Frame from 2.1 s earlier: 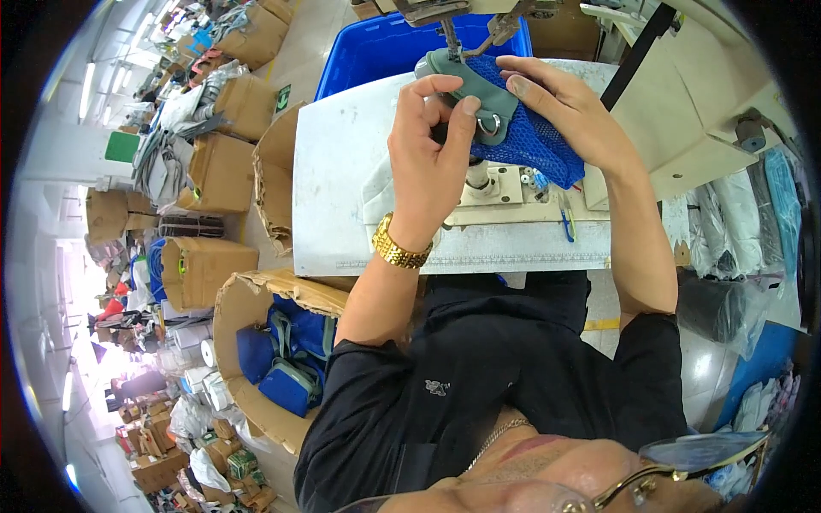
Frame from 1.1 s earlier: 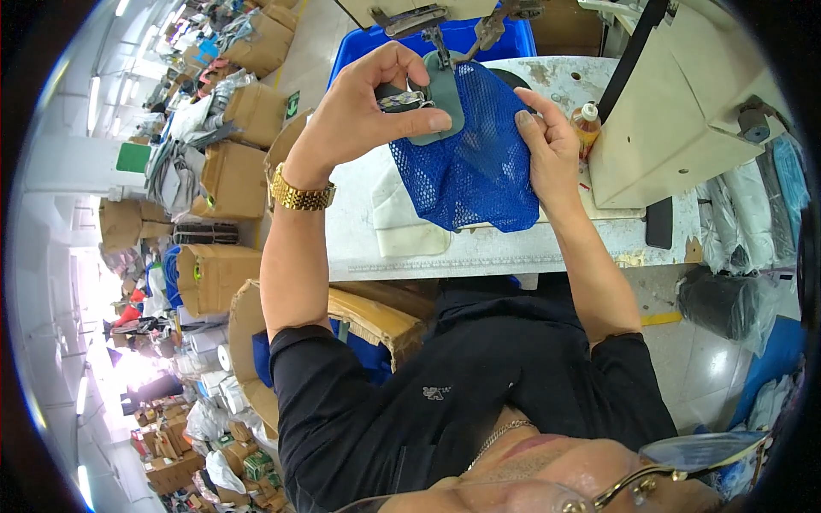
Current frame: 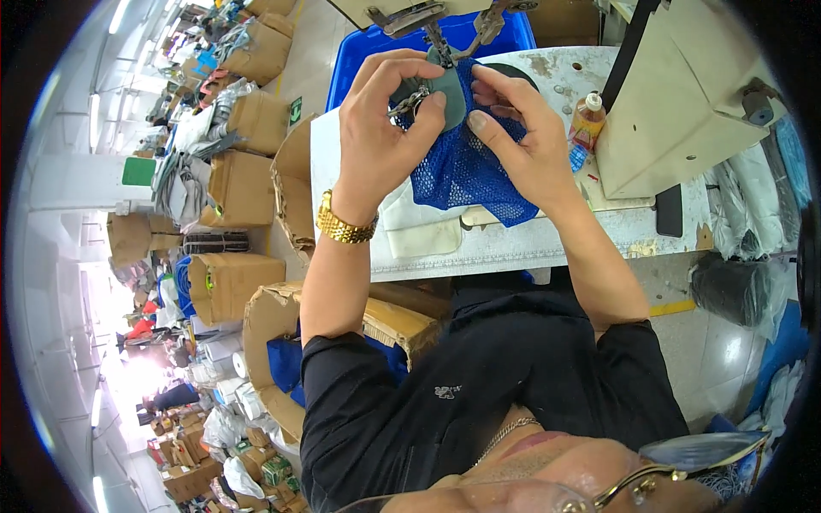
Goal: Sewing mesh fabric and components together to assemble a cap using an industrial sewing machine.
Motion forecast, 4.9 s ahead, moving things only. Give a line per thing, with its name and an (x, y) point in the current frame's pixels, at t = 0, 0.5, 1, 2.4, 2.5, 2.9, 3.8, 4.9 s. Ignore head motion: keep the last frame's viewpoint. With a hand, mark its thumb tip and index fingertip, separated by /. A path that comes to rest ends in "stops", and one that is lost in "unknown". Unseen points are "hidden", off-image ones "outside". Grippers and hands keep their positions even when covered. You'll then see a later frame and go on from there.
blue mesh piece with green trim: (464, 147) (460, 153) (452, 149) (457, 126) (457, 127) (455, 122) (464, 114) (463, 110)
left hand: (439, 102)/(435, 73) (437, 91)/(431, 64) (439, 91)/(429, 59) (432, 80)/(422, 66) (433, 79)/(421, 68) (433, 79)/(423, 68) (441, 77)/(427, 70) (431, 56)/(424, 62)
right hand: (471, 121)/(475, 75) (453, 115)/(464, 67) (446, 106)/(461, 61) (446, 103)/(451, 71) (450, 99)/(451, 66) (460, 92)/(455, 63) (474, 76)/(461, 53) (474, 69)/(456, 45)

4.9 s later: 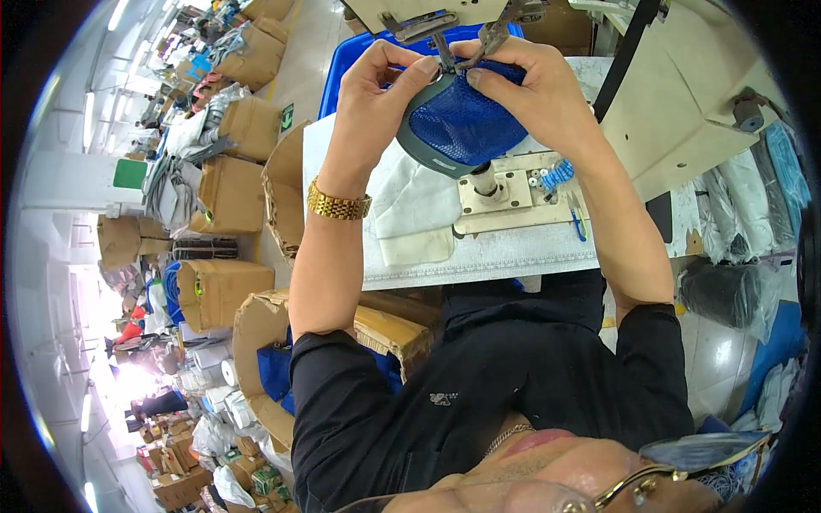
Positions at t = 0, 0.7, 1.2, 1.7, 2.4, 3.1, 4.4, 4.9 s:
blue mesh piece with green trim: (462, 118) (468, 117) (471, 104) (476, 103) (480, 90) (489, 84) (523, 117) (528, 121)
left hand: (433, 63)/(425, 69) (427, 72)/(414, 79) (421, 134)/(432, 108) (429, 120)/(443, 100) (442, 122)/(449, 102) (442, 108)/(445, 91) (431, 108)/(434, 86) (442, 115)/(446, 95)
right hand: (474, 78)/(457, 53) (465, 63)/(454, 42) (507, 137)/(456, 143) (524, 137)/(481, 124) (521, 117)/(482, 108) (515, 120)/(478, 109) (497, 193)/(476, 166) (489, 201)/(466, 174)

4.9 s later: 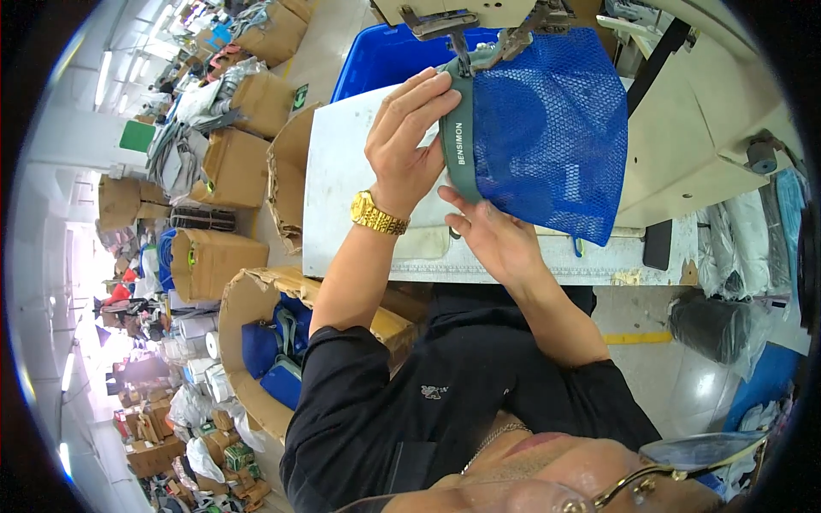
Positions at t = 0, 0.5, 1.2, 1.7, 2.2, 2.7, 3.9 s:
blue mesh piece with green trim: (536, 131) (530, 125) (530, 126) (530, 121) (534, 117) (533, 105) (533, 91)
right hand: (486, 205)/(467, 176) (577, 205)/(594, 169) (579, 198)/(579, 174) (582, 180)/(582, 158) (580, 176)/(578, 154) (576, 153)/(576, 131) (590, 124)/(614, 85)

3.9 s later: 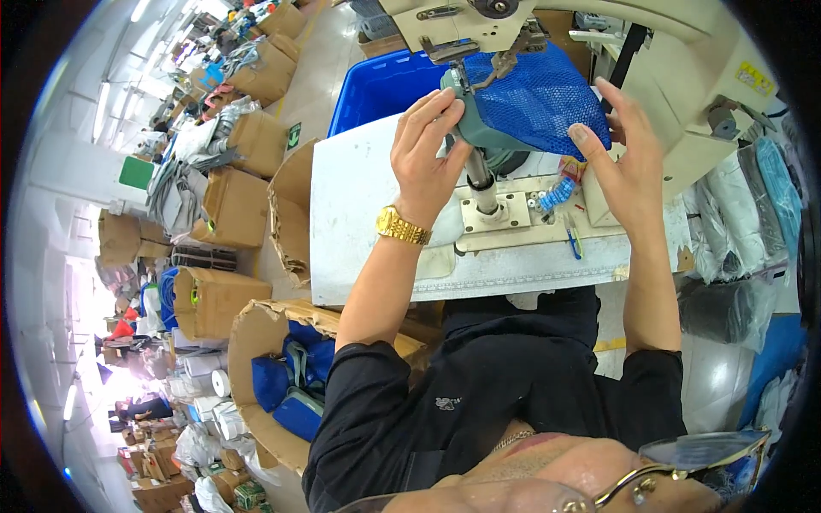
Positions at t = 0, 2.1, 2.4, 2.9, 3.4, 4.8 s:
blue mesh piece with green trim: (526, 103) (539, 120) stops
blue-handled thread snips: (572, 240) (572, 240) (572, 240) (572, 240) (572, 240) (569, 215)
left hand: (461, 131)/(461, 106) (488, 37)/(475, 44) (457, 65)/(453, 74) (438, 66)/(440, 73) (500, 93)/(487, 105) (521, 277)/(522, 271)
right hand: (577, 127)/(592, 90) (559, 309)/(563, 298) (550, 312)/(554, 300) (544, 311)/(548, 299) (540, 316)/(543, 305) (565, 225)/(574, 221)

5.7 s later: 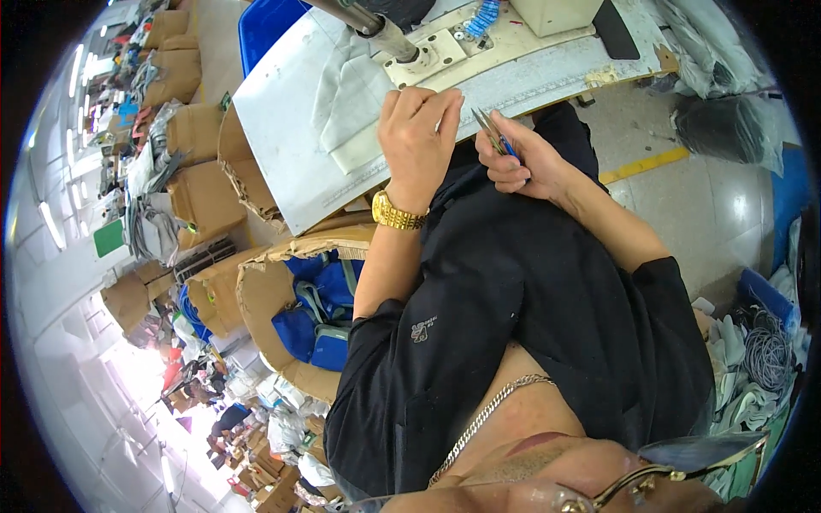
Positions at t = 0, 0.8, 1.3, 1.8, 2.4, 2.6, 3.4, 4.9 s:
blue-handled thread snips: (496, 137) (496, 116) (524, 77) (525, 37) (514, 38) stops
left hand: (455, 103)/(457, 95) (469, 114)/(470, 106) (470, 153)/(461, 133) (411, 164)/(362, 122) outside outside stops
right hand: (492, 115)/(492, 154) (489, 93)/(495, 134) (518, 62)/(515, 73) (528, 54)/(537, 41) (516, 66)/(520, 41) stops

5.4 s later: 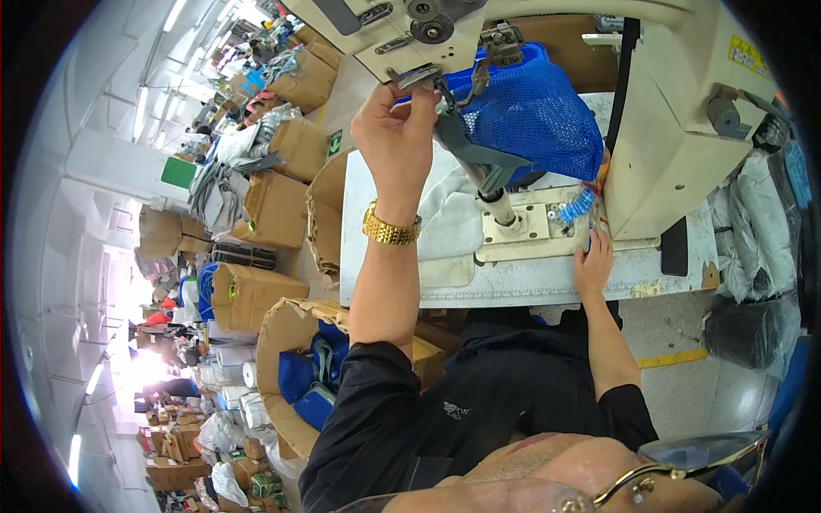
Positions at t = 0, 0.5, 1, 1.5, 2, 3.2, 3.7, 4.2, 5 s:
left hand: (426, 84)/(427, 85) (425, 82)/(428, 82) (426, 83)/(426, 82) (423, 83)/(424, 81) (425, 84)/(427, 85) (427, 78)/(432, 83) (443, 72)/(445, 78) stops

